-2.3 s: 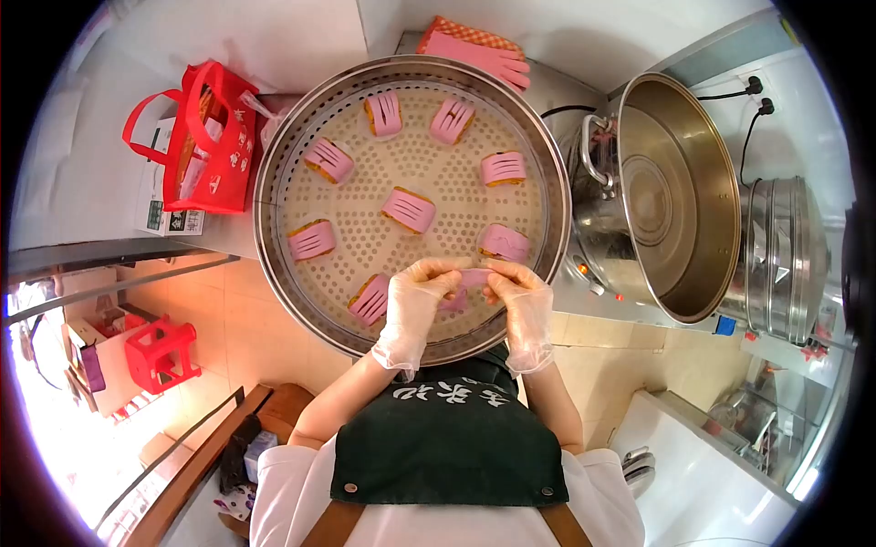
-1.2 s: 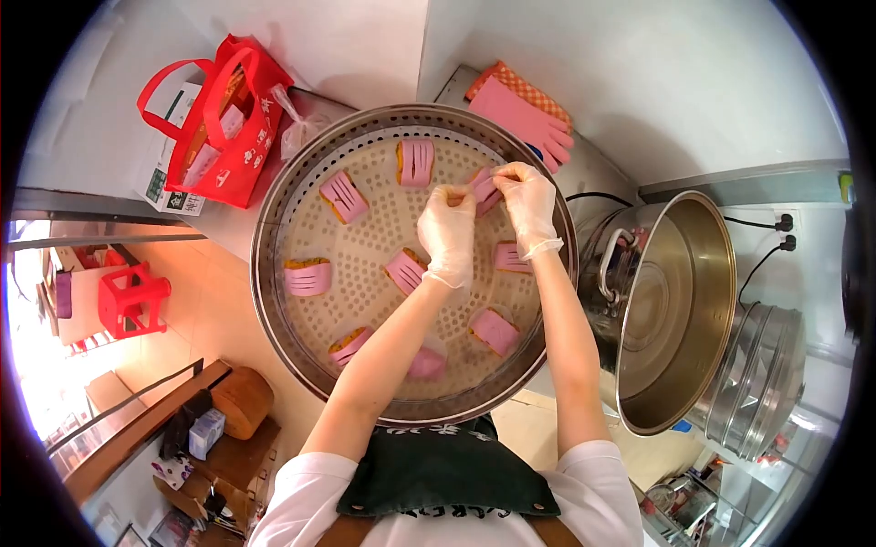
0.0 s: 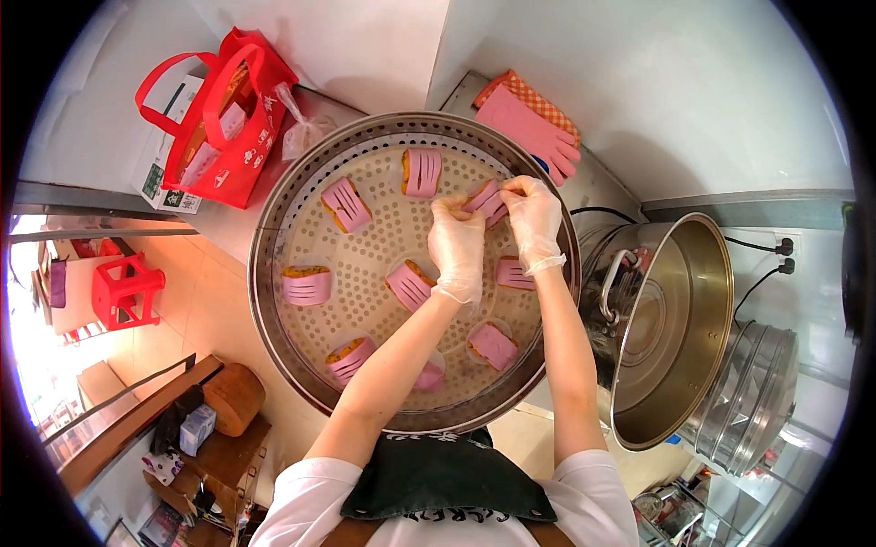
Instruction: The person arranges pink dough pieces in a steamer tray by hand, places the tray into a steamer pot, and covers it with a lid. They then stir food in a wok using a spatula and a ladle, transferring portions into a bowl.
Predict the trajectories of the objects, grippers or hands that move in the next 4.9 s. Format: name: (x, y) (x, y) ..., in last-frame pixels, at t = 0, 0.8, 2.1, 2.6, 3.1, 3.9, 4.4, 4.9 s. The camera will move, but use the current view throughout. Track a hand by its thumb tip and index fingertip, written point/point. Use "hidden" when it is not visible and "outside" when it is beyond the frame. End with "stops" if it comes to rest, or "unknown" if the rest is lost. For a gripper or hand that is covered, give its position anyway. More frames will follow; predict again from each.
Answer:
left hand: (479, 214)/(460, 204) (480, 214)/(462, 204) (472, 212)/(455, 202) (473, 216)/(459, 203) (472, 210)/(463, 202) (462, 219)/(454, 210) (308, 300)/(296, 275) (207, 362)/(196, 344)
right hand: (505, 194)/(509, 190) (515, 186)/(517, 185) (500, 239)/(486, 213) (505, 251)/(495, 212) (529, 229)/(530, 181) (503, 223)/(528, 185) (481, 215)/(515, 175) (412, 271)/(408, 230)

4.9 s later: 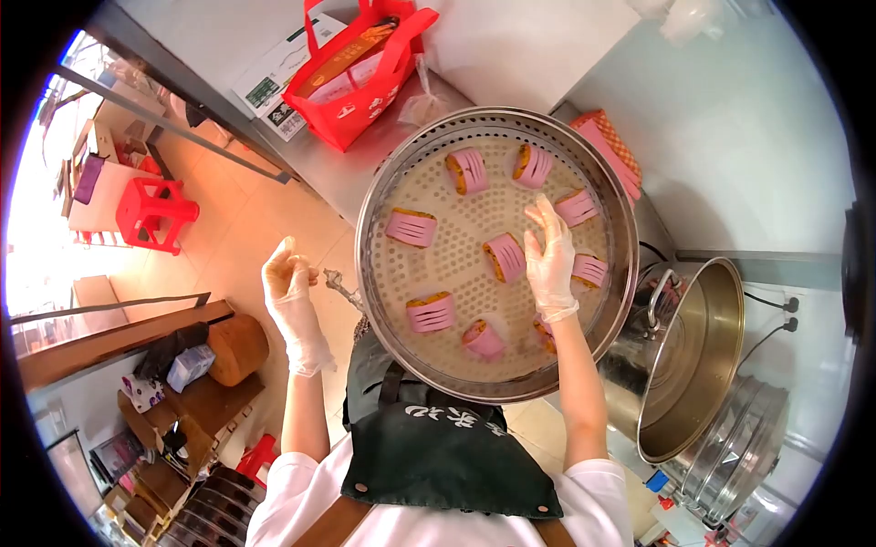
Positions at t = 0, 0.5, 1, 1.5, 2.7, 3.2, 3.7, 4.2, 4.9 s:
pink dough roll with orange filling: (483, 339) (483, 339) (483, 339) (483, 339) (511, 339) (510, 336) (512, 337) (508, 342) (495, 340)
left hand: (301, 262)/(293, 242) (281, 277)/(277, 261) (407, 292)/(409, 283) (488, 346)/(496, 331) (517, 357)/(524, 331) (510, 349)/(521, 327) (508, 348)/(526, 326) (491, 342)/(509, 328) (520, 338)/(528, 331)
right hand: (529, 234)/(543, 197) (533, 297)/(539, 279) (523, 365)/(524, 352) (529, 364)/(531, 354) (540, 359)/(550, 344) (523, 348)/(527, 341) (525, 346)/(525, 342) (538, 349)/(537, 346) (532, 347)/(530, 339)

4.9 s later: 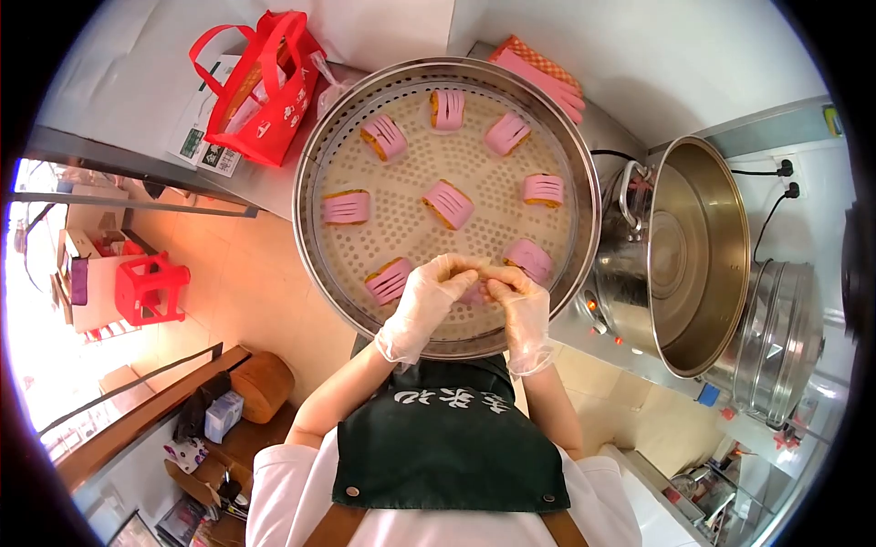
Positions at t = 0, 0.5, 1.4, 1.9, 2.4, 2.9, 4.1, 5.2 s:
tiny pink dough scrap: (480, 275) (472, 275) (469, 274) (433, 232) (434, 212) (435, 191) hidden hidden
left hand: (472, 276)/(480, 267) (465, 275)/(467, 260) (464, 274)/(464, 250) (425, 237)/(424, 216) (373, 137)/(372, 117) (422, 188)/(425, 173) (373, 155)/(371, 132) (372, 132)/(373, 95)
right hand: (490, 283)/(486, 275) (476, 284)/(481, 268) (473, 276)/(468, 267) (440, 243)/(441, 228) (474, 239)/(480, 216) (438, 200)/(441, 180) (472, 223)/(484, 191) (481, 234)/(489, 204)

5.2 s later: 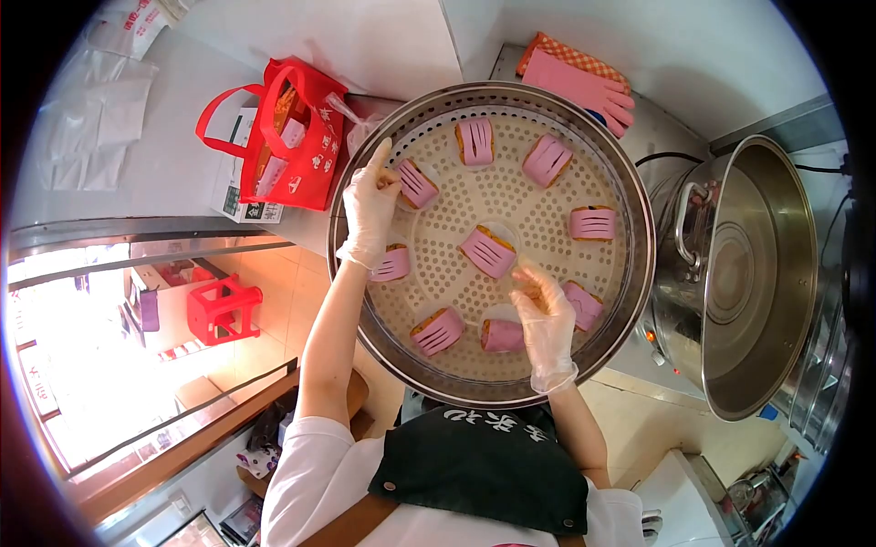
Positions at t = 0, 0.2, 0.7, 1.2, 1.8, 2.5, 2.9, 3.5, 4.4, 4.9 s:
left hand: (395, 186)/(387, 146) (399, 187)/(388, 148) (401, 190)/(389, 151) (374, 189)/(381, 154) (384, 198)/(403, 162) (399, 201)/(400, 162) (379, 197)/(379, 157) (433, 196)/(389, 141) (544, 332)/(572, 288) (544, 322)/(568, 282)
right hand: (515, 296)/(522, 262) (515, 296)/(522, 265) (517, 301)/(523, 270) (520, 302)/(524, 275) (520, 304)/(521, 277) (522, 310)/(526, 283) (529, 313)/(533, 288) (542, 325)/(547, 300) (576, 349)/(597, 313) (593, 344)/(616, 308)

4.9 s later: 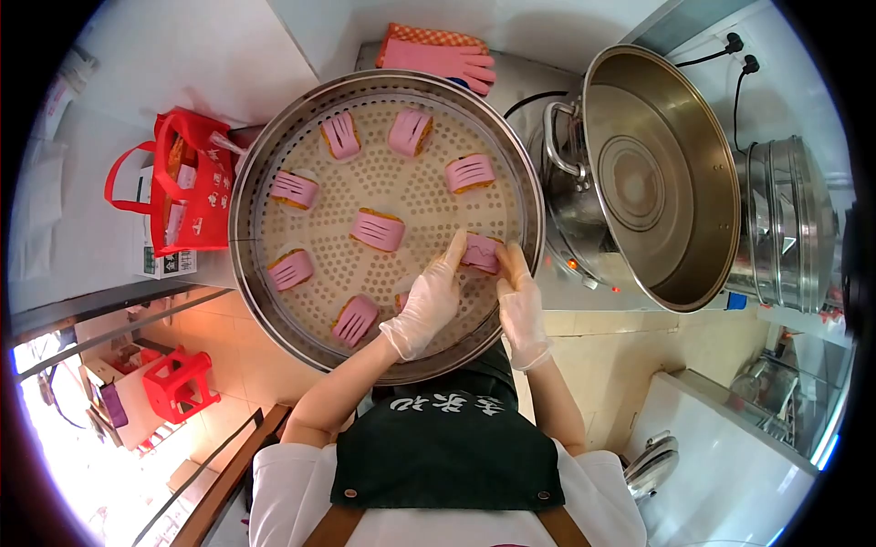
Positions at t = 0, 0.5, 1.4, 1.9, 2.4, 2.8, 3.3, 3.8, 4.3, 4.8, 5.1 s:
pink dough roll with orange filling: (402, 301) (406, 302) (411, 305) (419, 313) stops
left hand: (446, 275)/(456, 230) (451, 269)/(455, 230) (290, 323)/(278, 293) (348, 347)/(335, 305) (378, 342)/(368, 297) (328, 347)/(328, 322) (326, 348)/(326, 320) (268, 326)/(245, 293) (435, 397)/(450, 381) (592, 460)/(605, 451) (640, 439)/(651, 430)
right hand: (504, 282)/(515, 240) (500, 273)/(516, 229) (404, 315)/(420, 296) (429, 302)/(441, 278) (432, 313)/(435, 289) (377, 317)/(366, 288) (360, 312)/(353, 283) (540, 357)/(557, 333) (550, 426)/(560, 408) (603, 472)/(612, 461) (620, 461)/(627, 452)

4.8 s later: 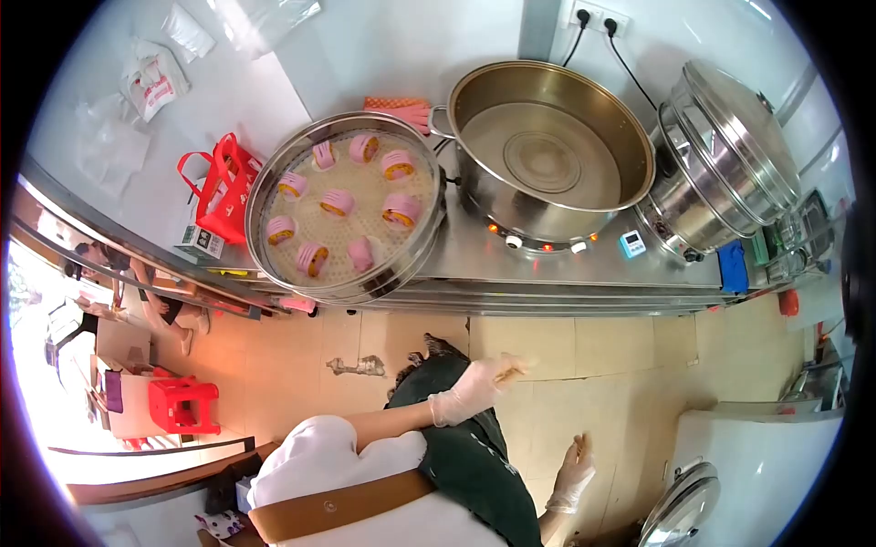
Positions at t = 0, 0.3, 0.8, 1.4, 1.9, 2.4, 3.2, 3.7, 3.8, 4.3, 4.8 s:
steel steamer lid with knob: (743, 134) (743, 134) (743, 134) (743, 134) (736, 133) (698, 82) (553, 134) stops
steel steamer lid with knob: hidden hidden hidden hidden hidden hidden (745, 119) (745, 119) (745, 119) (740, 138) (780, 115)
left hand: (516, 377)/(529, 362) (600, 375)/(612, 363) (716, 316)/(723, 310) (644, 293)/(641, 283) (624, 305)/(621, 298) (613, 287)/(607, 274) (524, 348)/(517, 339) (536, 311)/(532, 302) (549, 303)/(546, 295) (624, 264)/(620, 255) (644, 267)/(642, 258)
right hand: (575, 447)/(585, 434) (604, 441)/(612, 430) (683, 424)/(683, 425) (794, 128)/(802, 123) (761, 94)/(762, 93) (724, 31)/(721, 14) (563, 79)/(560, 58) (615, 80)/(614, 44) (679, 67)/(674, 48) (756, 101)/(759, 94) (792, 100)/(788, 97)

